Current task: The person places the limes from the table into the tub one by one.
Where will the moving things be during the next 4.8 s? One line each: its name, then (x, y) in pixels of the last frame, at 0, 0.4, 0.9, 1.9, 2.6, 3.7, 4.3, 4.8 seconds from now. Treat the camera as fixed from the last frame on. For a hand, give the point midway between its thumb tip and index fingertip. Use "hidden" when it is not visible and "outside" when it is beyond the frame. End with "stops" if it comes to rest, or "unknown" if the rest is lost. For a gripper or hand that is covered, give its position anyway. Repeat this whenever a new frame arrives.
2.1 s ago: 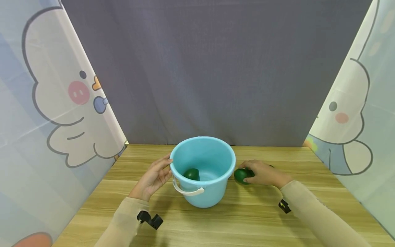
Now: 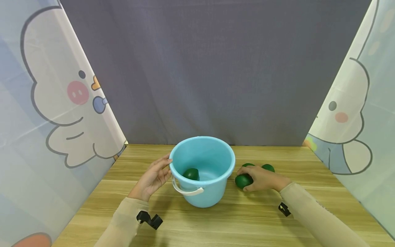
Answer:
green lime: (244, 180) (245, 180) (245, 179) (247, 175) (247, 172) (248, 166) (249, 162) (249, 160)
right hand: (242, 186) (242, 185) (242, 184) (245, 180) (245, 177) (247, 169) (247, 165) (248, 163)

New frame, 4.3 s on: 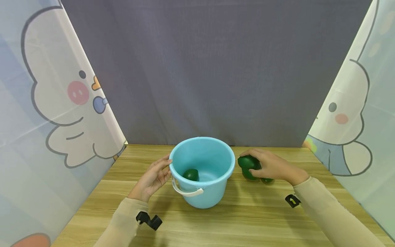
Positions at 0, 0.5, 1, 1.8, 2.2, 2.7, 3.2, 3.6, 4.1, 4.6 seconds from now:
green lime: (249, 163) (249, 161) (249, 157) (249, 153) (248, 152) (246, 149) (243, 148) (240, 147) (234, 147) (227, 149)
right hand: (247, 166) (248, 164) (248, 160) (248, 155) (247, 155) (245, 153) (241, 151) (238, 150) (231, 151) (224, 153)

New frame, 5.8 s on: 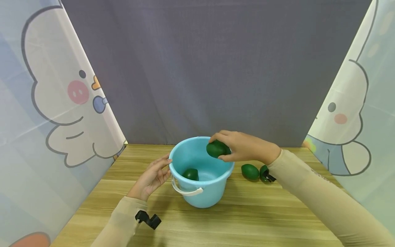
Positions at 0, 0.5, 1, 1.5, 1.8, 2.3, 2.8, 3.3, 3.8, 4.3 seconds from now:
green lime: (218, 150) (210, 178) stops
right hand: (215, 153) (222, 151) (231, 151) (238, 151) (242, 152) (247, 155) (252, 160) (257, 163) (261, 166) (265, 168)

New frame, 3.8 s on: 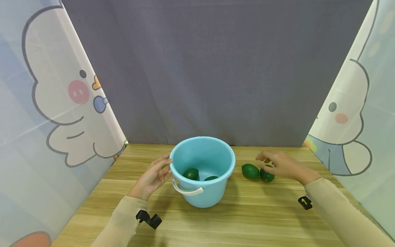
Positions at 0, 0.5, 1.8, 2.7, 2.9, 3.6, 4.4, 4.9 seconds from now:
right hand: (262, 166) (265, 168) (265, 174) (263, 177) (262, 177) (264, 176) (265, 175) (266, 173)

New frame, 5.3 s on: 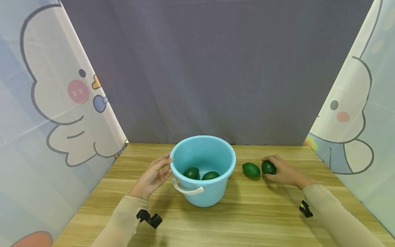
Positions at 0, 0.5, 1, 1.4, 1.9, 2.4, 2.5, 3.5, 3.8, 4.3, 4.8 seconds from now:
green lime: (269, 168) (268, 166) (267, 165) (266, 163) (265, 161) (264, 160) (265, 160) (263, 157) (263, 156) (261, 155) (259, 153)
right hand: (266, 170) (266, 169) (264, 168) (264, 166) (263, 163) (263, 162) (262, 161) (261, 159) (261, 158) stops

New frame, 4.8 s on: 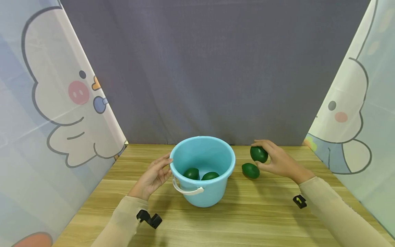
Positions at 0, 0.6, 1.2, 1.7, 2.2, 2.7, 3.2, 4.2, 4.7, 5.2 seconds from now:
green lime: (259, 154) (256, 151) (253, 149) (251, 148) (250, 146) (247, 144) (245, 143) (237, 141) (232, 142) (230, 143)
right hand: (257, 156) (255, 153) (251, 151) (249, 150) (247, 148) (245, 145) (242, 145) (234, 144) (229, 145) (226, 146)

